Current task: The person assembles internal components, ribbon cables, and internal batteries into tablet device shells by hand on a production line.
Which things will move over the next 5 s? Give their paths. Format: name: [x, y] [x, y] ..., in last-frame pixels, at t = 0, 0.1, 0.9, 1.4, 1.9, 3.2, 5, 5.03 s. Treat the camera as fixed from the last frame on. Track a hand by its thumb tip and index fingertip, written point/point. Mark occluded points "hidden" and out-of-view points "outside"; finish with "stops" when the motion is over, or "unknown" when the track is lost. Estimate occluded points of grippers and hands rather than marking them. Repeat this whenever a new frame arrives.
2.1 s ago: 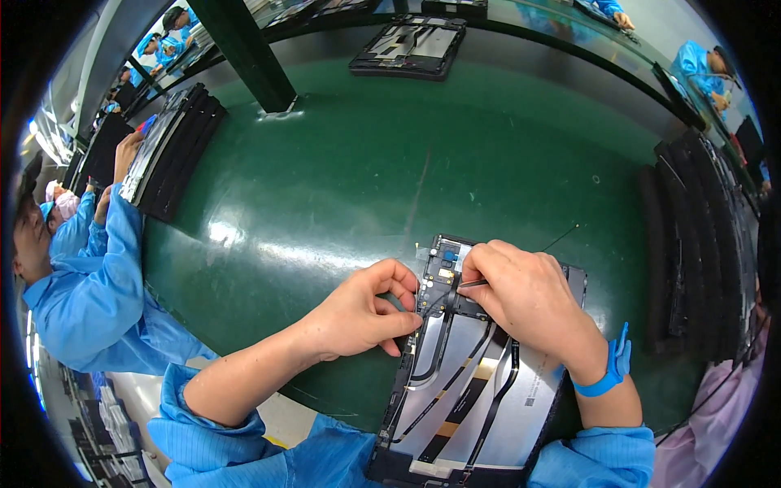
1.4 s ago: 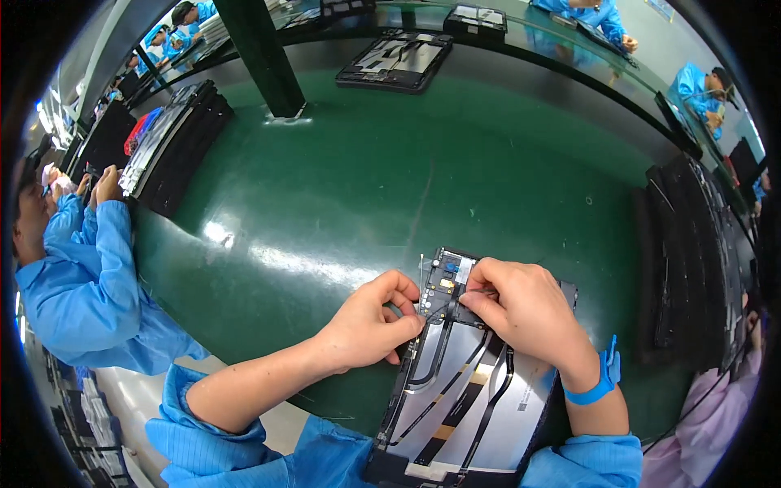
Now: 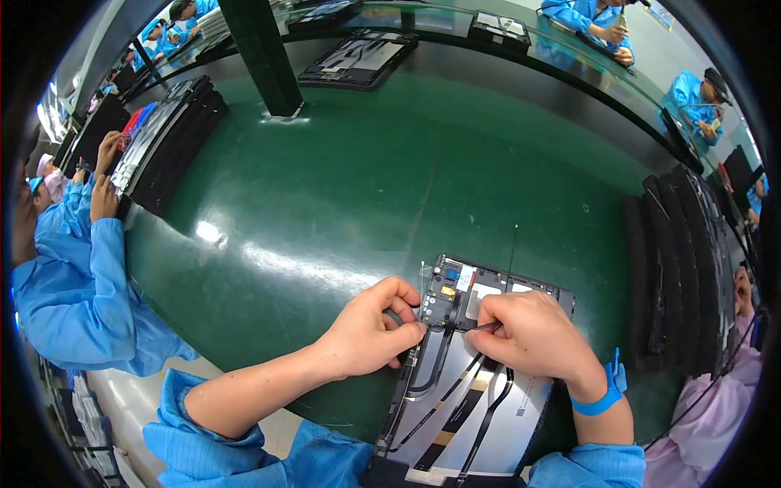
thin black pry tool: [486, 327] [484, 328] [466, 344] [467, 348] [473, 339] [531, 315] [562, 339] [562, 339]
left hand: [423, 334]/[417, 306] [423, 333]/[415, 305] [425, 318]/[465, 242] [444, 306]/[491, 262] [440, 317]/[501, 250] [485, 374]/[458, 344] [512, 400]/[530, 356] [513, 399]/[529, 356]
right hand: [474, 339]/[497, 333] [472, 341]/[494, 334] [471, 350]/[482, 347] [474, 349]/[485, 348] [481, 347]/[491, 346] [529, 328]/[537, 327] [549, 352]/[562, 351] [549, 351]/[562, 351]

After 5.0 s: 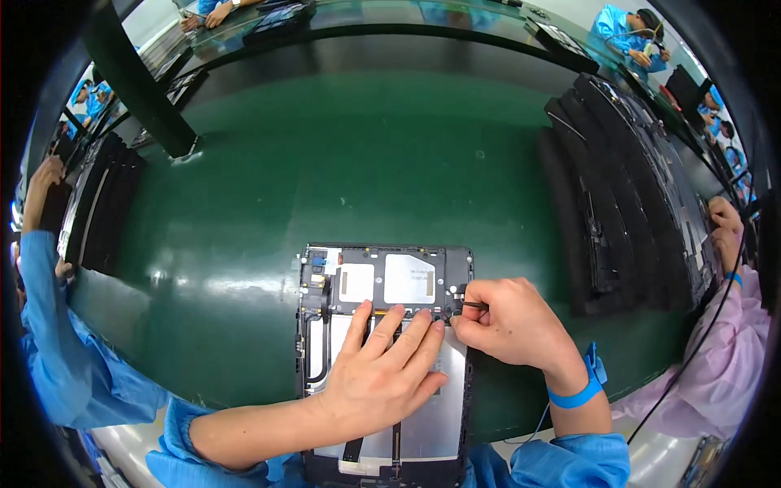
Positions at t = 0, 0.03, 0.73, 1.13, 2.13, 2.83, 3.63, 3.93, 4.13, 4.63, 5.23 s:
thin black pry tool: [475, 305] [474, 306] [478, 298] [482, 281] [513, 289] [494, 300] [473, 312] [474, 310] [472, 313] [463, 301] [467, 301]
left hand: [434, 382]/[436, 331] [434, 381]/[435, 331] [432, 371]/[436, 326] [429, 375]/[433, 316] [442, 390]/[436, 314] [449, 393]/[441, 317] [447, 397]/[435, 312] [448, 404]/[437, 315] [447, 399]/[435, 315] [447, 393]/[434, 307] [449, 399]/[439, 310]
right hand: [462, 322]/[480, 319] [461, 322]/[479, 319] [466, 319]/[488, 315] [459, 310]/[465, 293] [480, 315]/[492, 311] [416, 290]/[428, 273] [474, 330]/[475, 322] [472, 326]/[485, 328] [471, 327]/[489, 331] [475, 314]/[488, 313] [477, 315]/[493, 309]

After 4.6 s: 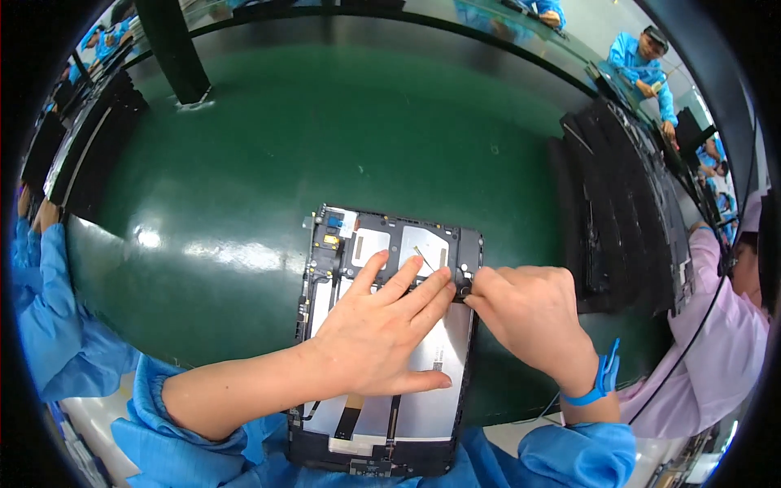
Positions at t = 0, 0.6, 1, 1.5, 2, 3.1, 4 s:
thin black pry tool: [471, 282] [475, 282] [503, 271] [538, 256] [341, 360] [317, 374] [310, 312]
left hand: [445, 373]/[441, 285] [446, 380]/[445, 289] [447, 375]/[438, 294] [443, 376]/[440, 286] [283, 424]/[265, 397] [319, 425]/[308, 399] [339, 422]/[311, 366]
right hand: [480, 297]/[495, 296] [483, 297]/[500, 292] [469, 301]/[478, 297] [536, 263]/[554, 259] [351, 375]/[342, 361] [328, 383]/[324, 375] [318, 344]/[335, 320]

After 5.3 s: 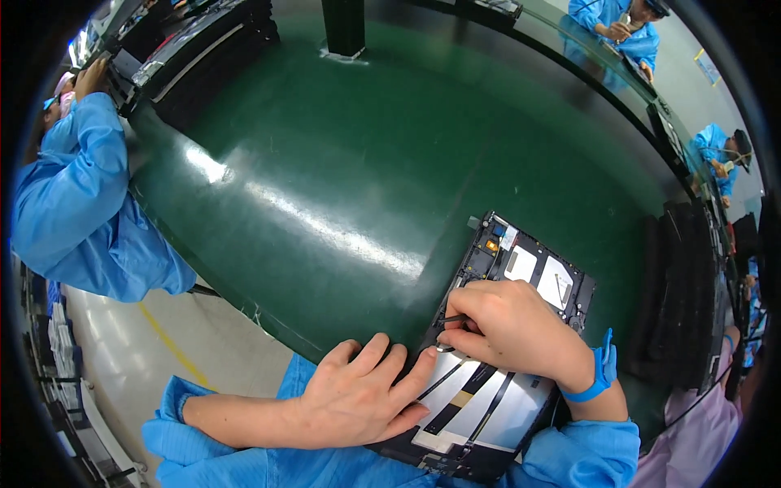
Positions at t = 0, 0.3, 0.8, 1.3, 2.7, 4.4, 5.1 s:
open tablet shell with ribbon cables: [494, 351] [494, 351] [494, 351] [494, 351] [494, 351] [470, 344] [481, 347]
thin black pry tool: [455, 318] [489, 290] [480, 244] [472, 236] [482, 239] hidden [494, 237]
left hand: [420, 408]/[426, 355] [416, 410]/[421, 353] [415, 405]/[422, 351] [455, 279]/[446, 254] [467, 274]/[456, 255] [460, 265]/[447, 252] [470, 271]/[454, 254]
right hand: [454, 333]/[461, 320] [471, 303]/[476, 293] [474, 267]/[478, 260] [470, 259]/[479, 253] [482, 260]/[489, 244] [476, 267]/[489, 267] [485, 256]/[485, 234]

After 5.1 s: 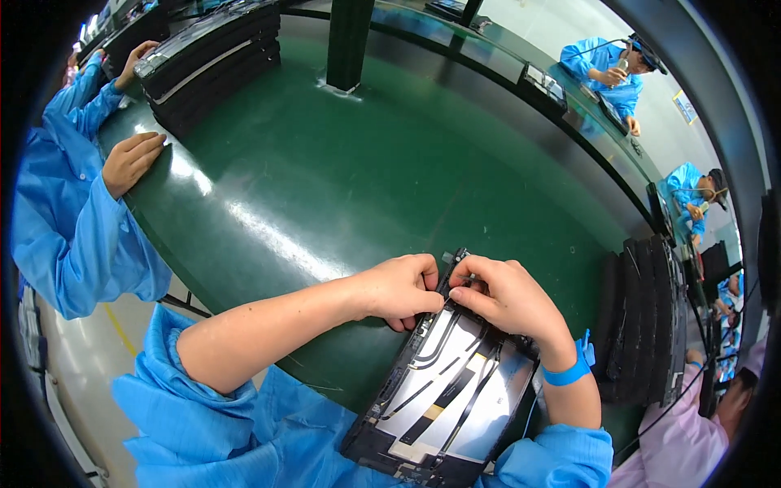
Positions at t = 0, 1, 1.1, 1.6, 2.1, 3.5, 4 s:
open tablet shell with ribbon cables: [449, 372] [460, 374] [460, 377] [445, 347] [276, 149] [325, 144] [325, 144]
open tablet shell with ribbon cables: [672, 315] [672, 315] [672, 315] [672, 315] [672, 315] [563, 309] [442, 335]
thin black pry tool: [466, 279] [454, 271] [452, 274] [485, 417] hidden hidden hidden
left hand: [442, 307]/[429, 292] [400, 336]/[431, 308] [398, 336]/[431, 309] [351, 459]/[360, 399] [198, 224]/[210, 154] [504, 373]/[497, 279] [344, 432]/[348, 364]
right hand: [457, 295]/[459, 276] [449, 302]/[460, 292] [446, 306]/[458, 293] [466, 424]/[480, 442] [276, 180]/[299, 206] [571, 374]/[576, 368] [513, 277]/[532, 257]

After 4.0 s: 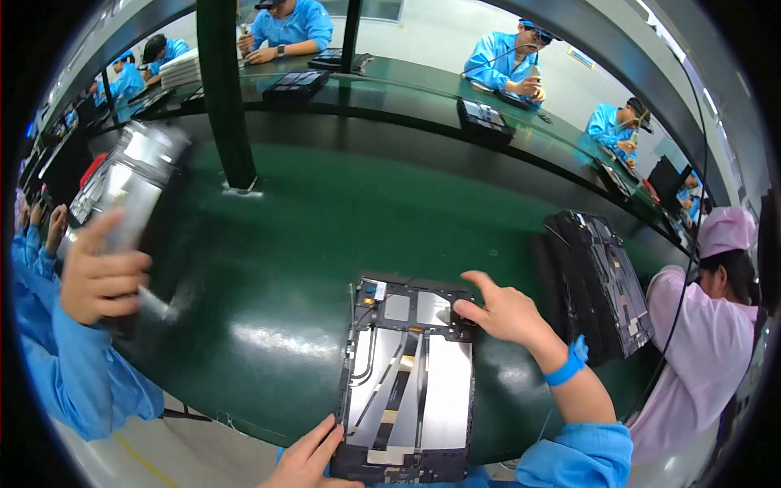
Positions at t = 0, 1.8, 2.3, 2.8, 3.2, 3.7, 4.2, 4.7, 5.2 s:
open tablet shell with ribbon cables: [409, 381] [411, 398] stops
thin black pry tool: hidden [403, 323] [403, 325] [402, 325] [405, 324] [423, 321] [417, 332] stops
left hand: [361, 487]/[338, 431] [374, 353]/[359, 336] [370, 359]/[361, 339] [368, 360]/[356, 340] [366, 358]/[357, 338] [369, 360]/[360, 339] [367, 360]/[358, 338] [369, 356]/[355, 334] [373, 354]/[364, 310]
right hand: [454, 308]/[470, 279] [403, 332]/[411, 322] [399, 332]/[409, 321] [399, 332]/[408, 321] [400, 332]/[408, 321] [407, 336]/[419, 331] [411, 346]/[423, 344] stops

